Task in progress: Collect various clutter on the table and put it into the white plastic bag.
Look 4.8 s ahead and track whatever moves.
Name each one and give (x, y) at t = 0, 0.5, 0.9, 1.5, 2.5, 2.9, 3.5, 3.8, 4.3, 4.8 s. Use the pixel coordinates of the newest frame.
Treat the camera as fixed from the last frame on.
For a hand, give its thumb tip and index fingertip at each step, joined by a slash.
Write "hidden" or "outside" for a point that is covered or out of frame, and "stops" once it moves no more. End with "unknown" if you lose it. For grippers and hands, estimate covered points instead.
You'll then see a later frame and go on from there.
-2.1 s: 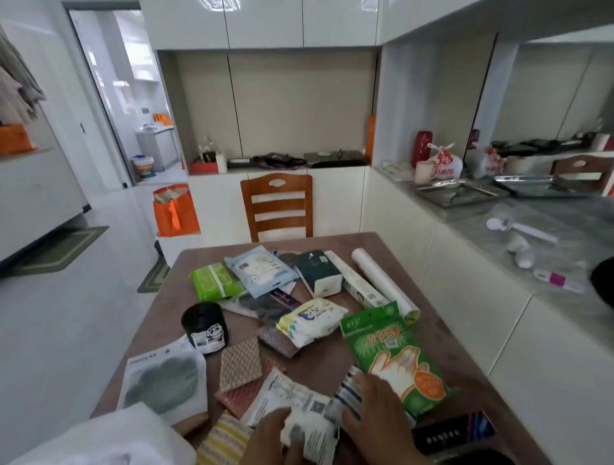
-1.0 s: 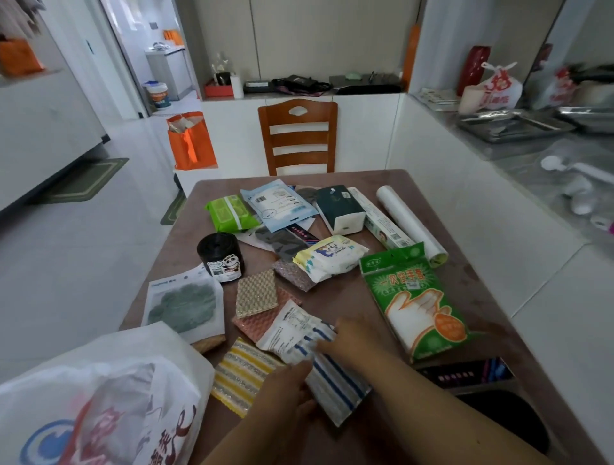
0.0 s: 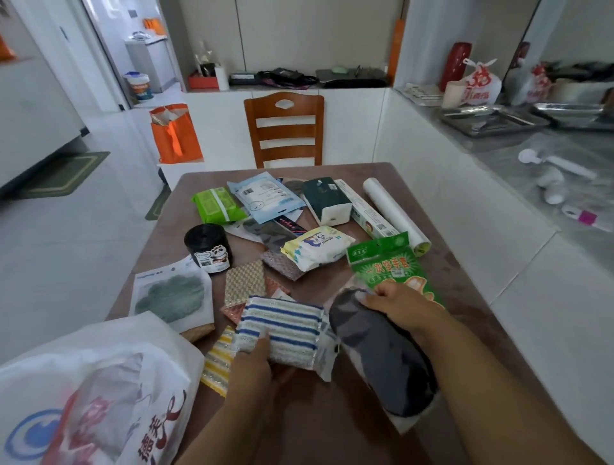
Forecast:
white plastic bag: (101, 398) (101, 398) (101, 398) (101, 398) (35, 463) outside outside outside (57, 411) (57, 411)
blue striped sponge: (280, 332) (249, 313) hidden hidden hidden (64, 452) hidden hidden hidden hidden
black eye mask packet: (384, 353) (297, 345) (304, 311) (318, 307) (273, 357) (146, 445) (129, 425) (111, 424) (140, 379) (140, 379)
beige woven sponge: (245, 283) (245, 283) (248, 279) (231, 239) (260, 326) (120, 381) (88, 413) outside (94, 398) (94, 398)
pink woven sponge: (240, 309) (240, 309) (262, 296) (248, 275) (288, 368) (176, 402) outside (100, 452) (116, 432) (116, 432)
yellow striped sponge: (220, 361) (220, 361) (220, 361) (220, 361) (220, 361) (220, 361) (220, 361) (231, 370) (246, 309) (223, 306)
left hand: (267, 331)/(275, 332) (281, 317)/(290, 327) (242, 278)/(222, 289) (247, 245)/(240, 255) (171, 357)/(165, 350) outside/(130, 462) outside/(24, 458) (63, 369)/(110, 365) (239, 298)/(239, 304) (214, 298)/(220, 306)
right hand: (356, 294)/(372, 310) (289, 307)/(291, 308) (313, 300)/(314, 296) (330, 296)/(329, 294) (272, 320)/(262, 316) (141, 375)/(136, 396) (116, 395)/(136, 415) (228, 369)/(258, 334) (263, 278)/(261, 298) (285, 282)/(281, 281)

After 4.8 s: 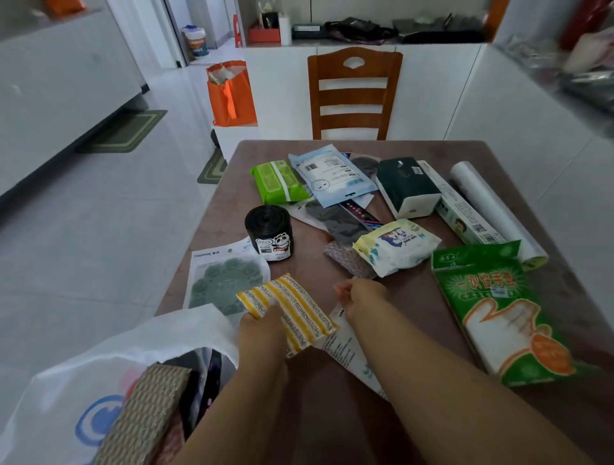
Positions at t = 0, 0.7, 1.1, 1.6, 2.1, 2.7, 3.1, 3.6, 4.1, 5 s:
yellow striped sponge: (288, 313) (302, 329) (416, 359) (423, 370) hidden hidden hidden hidden hidden hidden
purple-gray sponge: (347, 259) (304, 293) (371, 315) (372, 328) hidden hidden hidden hidden hidden hidden
green disposable gloves pack: (501, 314) (501, 314) (489, 308) (514, 274) (315, 303) (237, 270) (198, 252) (250, 263) (327, 326) (399, 432)
white packet with green flower-shaped pad: (225, 282) (225, 282) (225, 282) (225, 282) (225, 282) (241, 289) (250, 294) (396, 300) (390, 265) (361, 302)
orange woven sponge: (257, 334) (257, 334) (257, 334) (257, 334) (256, 331) (255, 328) (254, 326) (446, 331) (467, 317) (397, 361)
left hand: (276, 298)/(281, 307) (297, 281)/(302, 290) (386, 304)/(376, 301) (384, 305)/(380, 312) (324, 322)/(322, 302) (219, 263)/(241, 260) (178, 243)/(198, 245) (243, 258)/(255, 251) (305, 283)/(343, 296) (386, 352)/(381, 333)
right hand: (351, 282)/(345, 280) (332, 332)/(325, 340) (499, 296)/(534, 302) (524, 270)/(517, 269) (394, 256)/(370, 286) (270, 310)/(267, 320) (256, 309)/(264, 316) (456, 278)/(460, 289) (478, 276)/(493, 286) (388, 298)/(414, 291)

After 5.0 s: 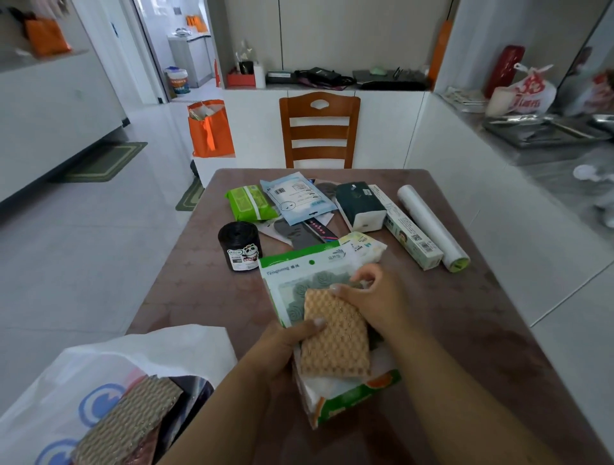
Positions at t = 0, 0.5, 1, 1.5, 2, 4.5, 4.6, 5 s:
white plastic bag: (115, 393) (115, 393) outside outside (118, 460) hidden hidden hidden
green disposable gloves pack: (341, 393) (296, 443) outside (137, 456) (78, 432) hidden hidden hidden
white packet with green flower-shaped pad: (312, 292) (274, 313) (141, 408) (149, 396) (98, 395) hidden hidden hidden
orange woven sponge: (336, 333) (271, 371) outside (132, 392) (37, 409) hidden hidden hidden
light blue packet: (297, 197) (297, 197) (297, 197) (297, 197) (297, 197) (289, 185) (291, 205) (267, 182)
left hand: (327, 325)/(328, 316) (268, 345)/(276, 344) outside/(20, 386) outside/(29, 400) (30, 340)/(71, 368) unknown
right hand: (330, 285)/(352, 281) (284, 344)/(279, 327) (156, 447)/(148, 427) (166, 372)/(176, 374) (171, 367)/(189, 403) (308, 200)/(308, 199) (313, 220)/(314, 217) (318, 208)/(322, 211)

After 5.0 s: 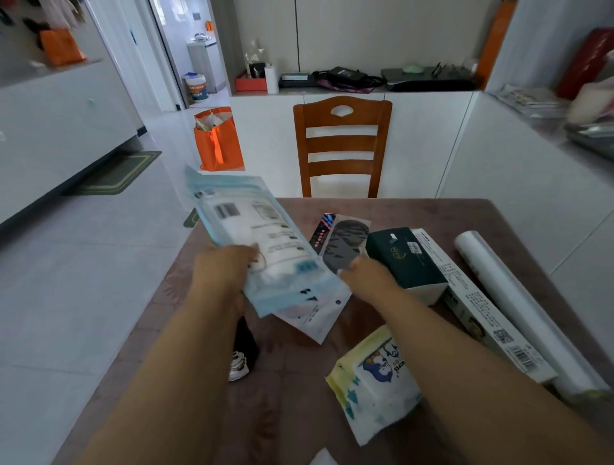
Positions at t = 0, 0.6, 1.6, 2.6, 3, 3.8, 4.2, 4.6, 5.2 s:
light blue packet: (261, 242) (216, 257) (243, 294) (279, 383) outside hidden hidden outside outside
white packet with pink round pad: (315, 312) (312, 280) (250, 246) (335, 368) (399, 463) hidden hidden outside outside
black eye mask packet: (341, 241) (323, 225) (323, 222) (299, 289) (310, 394) hidden hidden outside outside
left hand: (261, 254)/(254, 244) (214, 264)/(207, 247) (227, 244)/(233, 243) (260, 253)/(305, 278) (299, 394)/(324, 402) outside outside outside outside
right hand: (339, 272)/(344, 272) (323, 254)/(328, 247) (300, 241)/(313, 227) (327, 307)/(336, 311) (369, 360)/(360, 369) unknown

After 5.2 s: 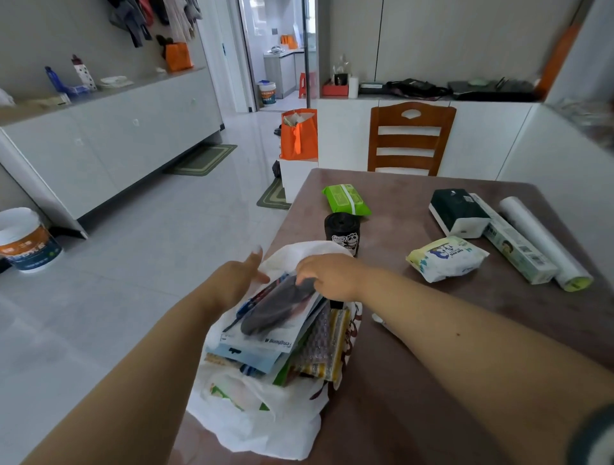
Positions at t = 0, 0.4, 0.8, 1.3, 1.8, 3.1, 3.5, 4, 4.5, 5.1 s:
white plastic bag: (273, 364) (284, 357) (300, 339) (311, 319) (306, 312) (306, 312) (306, 312) (306, 312) (306, 312) (283, 351)
light blue packet: (251, 355) (251, 355) (265, 359) (263, 354) (263, 337) (263, 337) (263, 337) (263, 337) (263, 337) hidden
white packet with pink round pad: (269, 331) (269, 331) (281, 332) (286, 318) (283, 315) (283, 315) (283, 315) (283, 315) (283, 315) hidden
black eye mask packet: (273, 304) (279, 298) (298, 290) (298, 286) (292, 299) (292, 299) (292, 299) (292, 299) (292, 299) hidden
yellow and white wipes pack: (447, 258) (447, 258) (447, 258) (447, 258) (447, 258) (442, 261) (435, 291) (441, 326) (478, 363) (346, 362)
white packet with barcode: (378, 319) (378, 319) (378, 319) (378, 319) (378, 319) (378, 319) (516, 288) (514, 325) outside hidden
left hand: (258, 246)/(273, 283) (287, 245)/(300, 268) (296, 250)/(326, 284) (290, 235)/(319, 257) (299, 192)/(322, 211) (426, 241)/(436, 259) (422, 316)/(440, 328) (409, 300)/(422, 311) (407, 302)/(436, 335) (264, 272)/(253, 311)
right hand: (319, 278)/(301, 284) (305, 266)/(299, 260) (314, 260)/(311, 258) (338, 169)/(344, 222) (373, 164)/(347, 212) (445, 257)/(444, 266) (438, 257)/(439, 279) (426, 320)/(434, 329) (467, 343)/(451, 350) (336, 342)/(335, 362)

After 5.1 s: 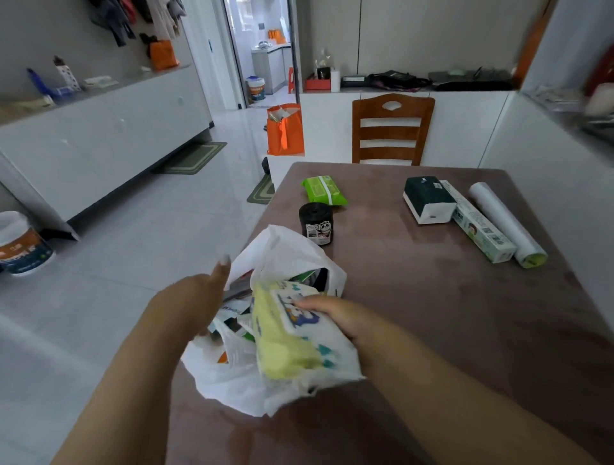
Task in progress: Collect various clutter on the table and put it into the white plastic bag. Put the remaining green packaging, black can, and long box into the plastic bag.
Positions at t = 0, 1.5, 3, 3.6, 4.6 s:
white plastic bag: (254, 331) (320, 293) (329, 307) (329, 307) (321, 309)
yellow and white wipes pack: (299, 331) (322, 290) hidden hidden hidden
green wipes pack: (324, 190) (324, 190) (323, 191) (322, 150) (305, 254)
left hand: (224, 254)/(219, 292) (259, 153)/(269, 199) (326, 182)/(323, 193) (322, 138)/(322, 142) (288, 223)/(304, 232)
right hand: (291, 314)/(287, 330) (403, 205)/(403, 205) (339, 173)/(332, 191) (350, 118)/(340, 151) (428, 87)/(377, 144)

